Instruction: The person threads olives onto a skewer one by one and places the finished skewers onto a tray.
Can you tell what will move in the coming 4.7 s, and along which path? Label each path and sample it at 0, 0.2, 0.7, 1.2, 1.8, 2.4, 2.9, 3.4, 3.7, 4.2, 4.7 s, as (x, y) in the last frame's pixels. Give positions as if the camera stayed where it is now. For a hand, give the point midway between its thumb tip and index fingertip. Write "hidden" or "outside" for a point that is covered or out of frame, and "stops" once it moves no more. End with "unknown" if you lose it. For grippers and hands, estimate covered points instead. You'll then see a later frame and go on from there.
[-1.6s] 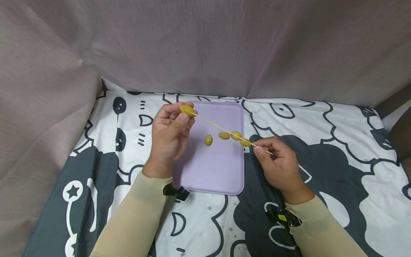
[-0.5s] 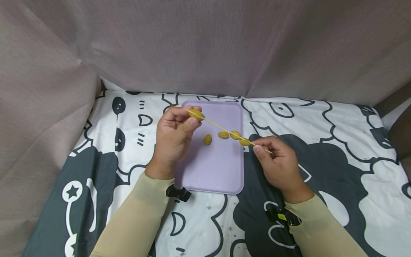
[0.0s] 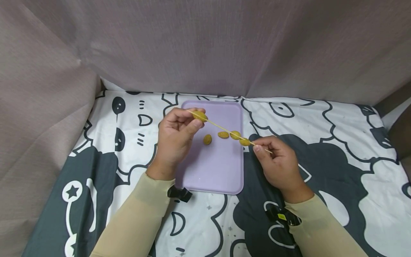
yellow-green olive: (200, 116) (202, 117) (205, 119) (209, 121) (214, 124) (218, 126) (221, 129) (222, 131) (222, 131) (224, 128) (225, 127)
left hand: (203, 119) (205, 120) (210, 122) (213, 125) (217, 128) (222, 130) (225, 131) (227, 132) (228, 133) (228, 130) (217, 124)

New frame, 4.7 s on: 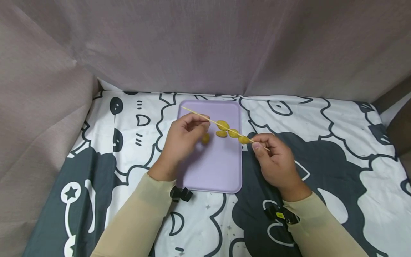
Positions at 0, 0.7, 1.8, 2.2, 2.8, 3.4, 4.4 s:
yellow-green olive: (205, 139) (205, 139) (209, 138) (213, 131) (205, 118) (188, 109) (173, 107)
left hand: (215, 123) (213, 133) (217, 138) (219, 131) (211, 117) (194, 108) (181, 105)

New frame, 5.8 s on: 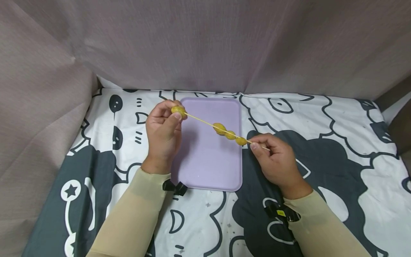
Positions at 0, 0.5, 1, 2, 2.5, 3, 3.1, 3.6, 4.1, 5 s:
wooden skewer with olives: (223, 131) (224, 131) (224, 130) (224, 131) (224, 131) (224, 131) (224, 131) (224, 131) (224, 129) (228, 123)
yellow-green olive: (179, 111) (183, 114) (187, 115) (196, 120) (200, 122) (203, 123) (203, 123) (205, 124) (206, 121) (210, 116)
left hand: (186, 110) (190, 112) (194, 113) (204, 119) (208, 121) (210, 123) (211, 123) (212, 123) (212, 121) (228, 133)

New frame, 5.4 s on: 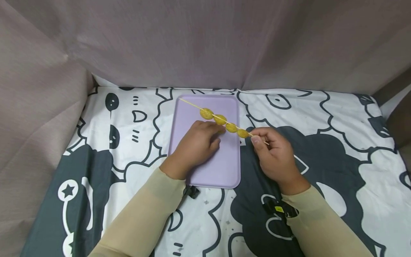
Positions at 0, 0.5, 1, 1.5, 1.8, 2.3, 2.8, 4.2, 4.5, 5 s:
yellow-green olive: (219, 131) (218, 134) (213, 119) (194, 110) (188, 107) (176, 105) (169, 100) stops
left hand: (228, 134) (228, 133) (220, 120) (200, 106) (194, 103) (180, 98) (171, 95) (171, 100) stops

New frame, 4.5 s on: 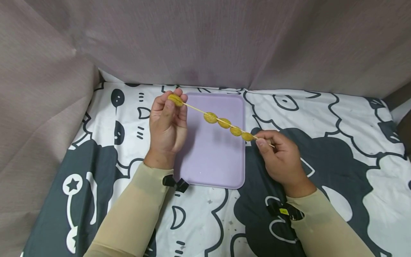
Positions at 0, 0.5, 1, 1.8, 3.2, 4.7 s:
yellow-green olive: (175, 100) (175, 99) (176, 100) (175, 101) (182, 104) (193, 108)
left hand: (178, 97) (178, 97) (179, 98) (178, 99) (185, 102) (196, 107)

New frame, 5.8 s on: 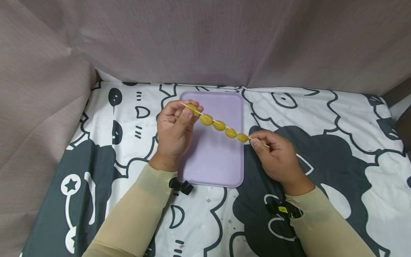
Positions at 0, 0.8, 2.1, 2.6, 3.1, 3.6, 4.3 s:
wooden skewer with olives: (225, 126) (225, 126) (217, 136) (217, 137) (225, 133) (226, 130) (227, 128)
yellow-green olive: (219, 125) (219, 126) (213, 132) (214, 133) (224, 128) (225, 124) (226, 124)
yellow-green olive: (206, 119) (207, 120) (205, 122) (207, 122) (220, 118) (223, 114) (223, 114)
yellow-green olive: (192, 110) (194, 111) (199, 111) (203, 109) (219, 108) (221, 105) (223, 104)
left hand: (197, 108) (198, 109) (203, 106) (211, 108) (213, 111) (212, 111) (205, 107)
right hand: (257, 141) (257, 141) (242, 161) (238, 166) (243, 161) (243, 155) (240, 158)

